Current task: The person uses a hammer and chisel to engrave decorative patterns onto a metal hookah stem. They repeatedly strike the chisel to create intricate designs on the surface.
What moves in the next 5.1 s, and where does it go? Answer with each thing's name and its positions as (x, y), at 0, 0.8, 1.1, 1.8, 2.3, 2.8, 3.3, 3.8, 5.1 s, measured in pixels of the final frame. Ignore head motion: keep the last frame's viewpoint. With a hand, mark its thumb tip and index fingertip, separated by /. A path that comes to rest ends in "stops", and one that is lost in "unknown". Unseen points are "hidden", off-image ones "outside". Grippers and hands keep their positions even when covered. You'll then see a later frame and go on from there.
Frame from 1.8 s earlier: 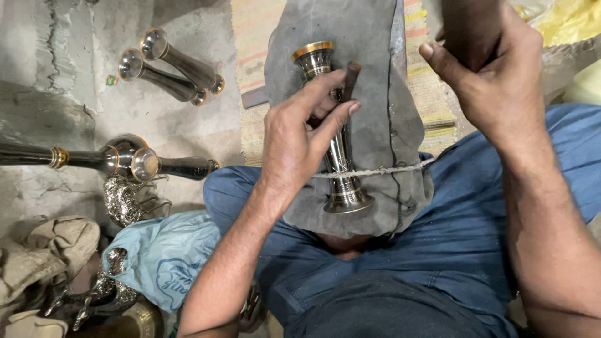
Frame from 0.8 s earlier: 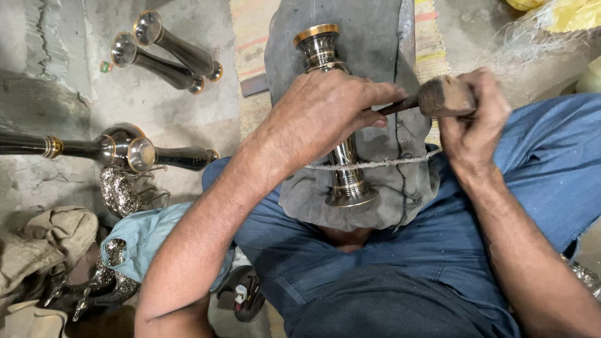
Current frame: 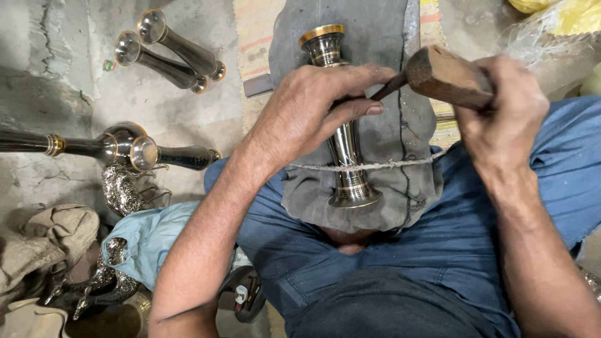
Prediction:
wooden block mallet: (453, 80) (451, 13) (346, 55) (388, 45) (414, 55) (533, 97) (512, 101) (465, 131) (432, 50)
thin metal chisel: (385, 90) (336, 85) (318, 109) (327, 91) (346, 92) (389, 114) (392, 117) (393, 139) (353, 95)
left hand: (382, 110)/(392, 72) (343, 106)/(324, 73) (330, 114)/(303, 101) (338, 104)/(324, 86) (353, 108)/(340, 70) (376, 131)/(394, 96) (380, 132)/(397, 99) (371, 141)/(401, 115) (350, 114)/(346, 75)
right hand: (474, 92)/(482, 86) (436, 38)/(449, 24) (408, 37)/(419, 18) (440, 48)/(459, 44) (460, 61)/(479, 41) (484, 111)/(504, 104) (488, 93)/(522, 74) (476, 100)/(499, 92) (468, 64)/(477, 42)

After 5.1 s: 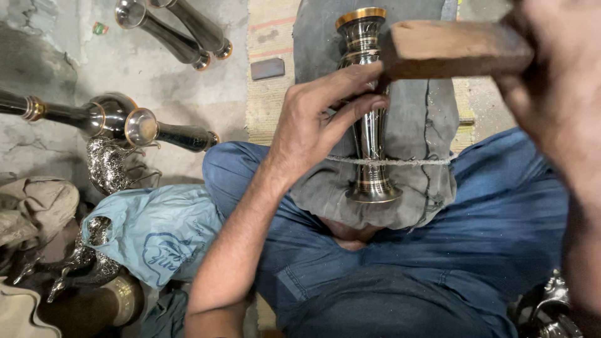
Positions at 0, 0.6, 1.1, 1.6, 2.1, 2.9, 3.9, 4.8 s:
wooden block mallet: (458, 50) (377, 32) (304, 15) (402, 9) (528, 43) (489, 144) (560, 123) (435, 29)
thin metal chisel: (380, 86) (335, 91) (316, 112) (394, 74) (406, 77) (415, 125) (420, 120) (366, 70)
left hand: (374, 106)/(375, 64) (347, 98)/(333, 75) (330, 111)/(319, 107) (392, 97)/(383, 58) (399, 104)/(406, 63) (398, 135)/(422, 113) (399, 130)/(425, 105) (370, 94)/(359, 60)

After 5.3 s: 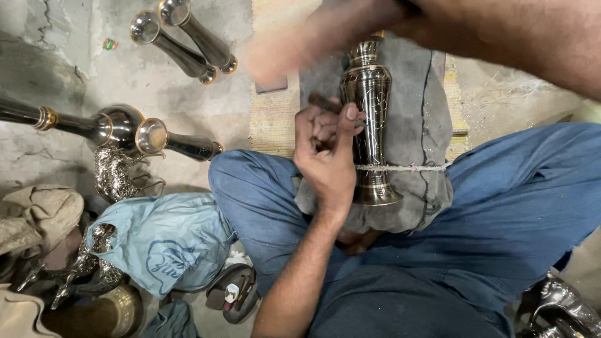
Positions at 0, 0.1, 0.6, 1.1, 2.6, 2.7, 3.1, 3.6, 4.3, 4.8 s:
wooden block mallet: (329, 33) (348, 63) (426, 41) (564, 116) hidden hidden (289, 78) (311, 83) (303, 73) (334, 72)
thin metal chisel: (333, 108) (337, 113) (370, 81) (407, 115) (330, 115) (329, 116) (331, 125) (329, 125) (330, 109) (334, 113)
left hand: (348, 112)/(332, 108) (350, 112)/(334, 120) (376, 100)/(379, 84) (396, 127)/(419, 99) (339, 111)/(329, 116) (339, 114)/(326, 115) (341, 120)/(328, 124) (339, 121)/(321, 121) (346, 111)/(332, 119) (350, 113)/(339, 112)
right hand: (415, 26)/(422, 10) (410, 32)/(411, 11) (456, 59)/(467, 24) (520, 91)/(533, 85) unknown

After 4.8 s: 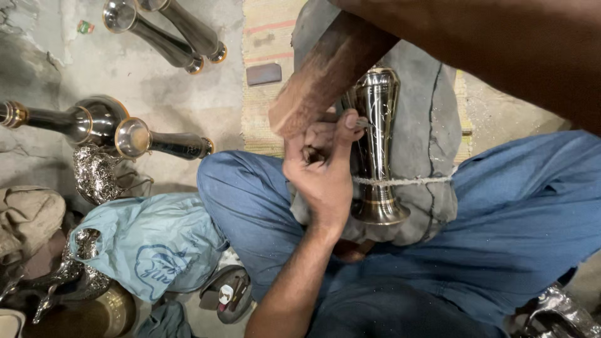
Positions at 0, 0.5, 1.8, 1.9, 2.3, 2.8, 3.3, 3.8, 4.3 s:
wooden block mallet: (333, 70) (378, 15) (486, 108) (562, 75) (457, 18) (360, 37) (352, 75) (365, 71) (371, 40)
thin metal chisel: (333, 117) (320, 109) (418, 109) (422, 108) (374, 84) (339, 103) (338, 123) (341, 112) (345, 101)
left hand: (351, 118)/(338, 116) (334, 114)/(321, 106) (405, 127)/(437, 85) (401, 129)/(430, 88) (372, 114)/(363, 72) (352, 116)/(333, 105) (348, 122)/(332, 122) (350, 119)/(340, 121) (361, 114)/(339, 99)
right hand: (400, 69)/outside (415, 67)/outside (497, 79)/(525, 73) (502, 71)/(537, 53) (493, 54)/(498, 15) (436, 12)/outside (416, 21)/outside (421, 30)/outside (447, 35)/outside

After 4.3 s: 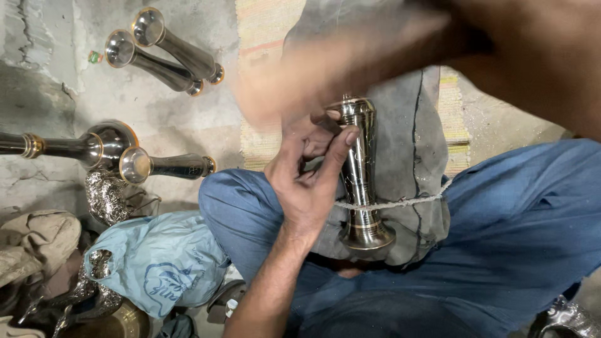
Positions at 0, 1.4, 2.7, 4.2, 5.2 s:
wooden block mallet: (352, 64) (471, 122) (348, 63) (484, 86) (437, 44)
thin metal chisel: (331, 124) (398, 127) (324, 124) (400, 99) (359, 90)
left hand: (348, 136)/(325, 123) (384, 143)/(409, 104) (341, 128)/(322, 122) (386, 122)/(398, 82) (358, 113)/(349, 74)
right hand: (428, 56)/(414, 19) (489, 110)/(506, 107) (435, 40)/(434, 19) (468, 107)/(495, 86) (471, 68)/(479, 32)

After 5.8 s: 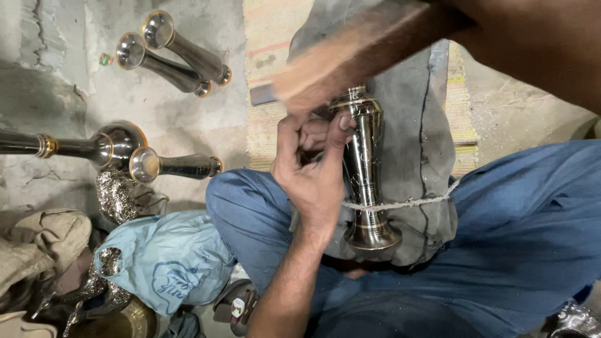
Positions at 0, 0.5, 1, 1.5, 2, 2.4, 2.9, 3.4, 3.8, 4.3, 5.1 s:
wooden block mallet: (366, 52) (345, 65) (367, 36) (441, 13) (443, 48) (438, 24) (338, 62) (506, 49) (508, 83) outside (328, 30)
thin metal chisel: (329, 115) (331, 117) (342, 96) (375, 92) (378, 91) (316, 119) (303, 116) (381, 88) (394, 112) (360, 79) (322, 102)
left hand: (341, 120)/(321, 112) (347, 122)/(324, 116) (359, 114)/(335, 89) (376, 119)/(362, 82) (381, 114)/(367, 80) (347, 107)/(333, 85) (327, 115)/(316, 91) (373, 115)/(387, 73) (381, 131)/(398, 98) (361, 109)/(357, 68) (337, 103)/(322, 98)
right hand: (428, 30)/(441, 14) (441, 41)/(451, 24) (451, 42)/(458, 23) (470, 52)/(477, 53) (474, 64)/(484, 46) (428, 84)/(457, 15) (354, 103)/(365, 52) (519, 65)/(540, 29) (540, 62)/(546, 50) (491, 13)/outside (468, 13)/outside

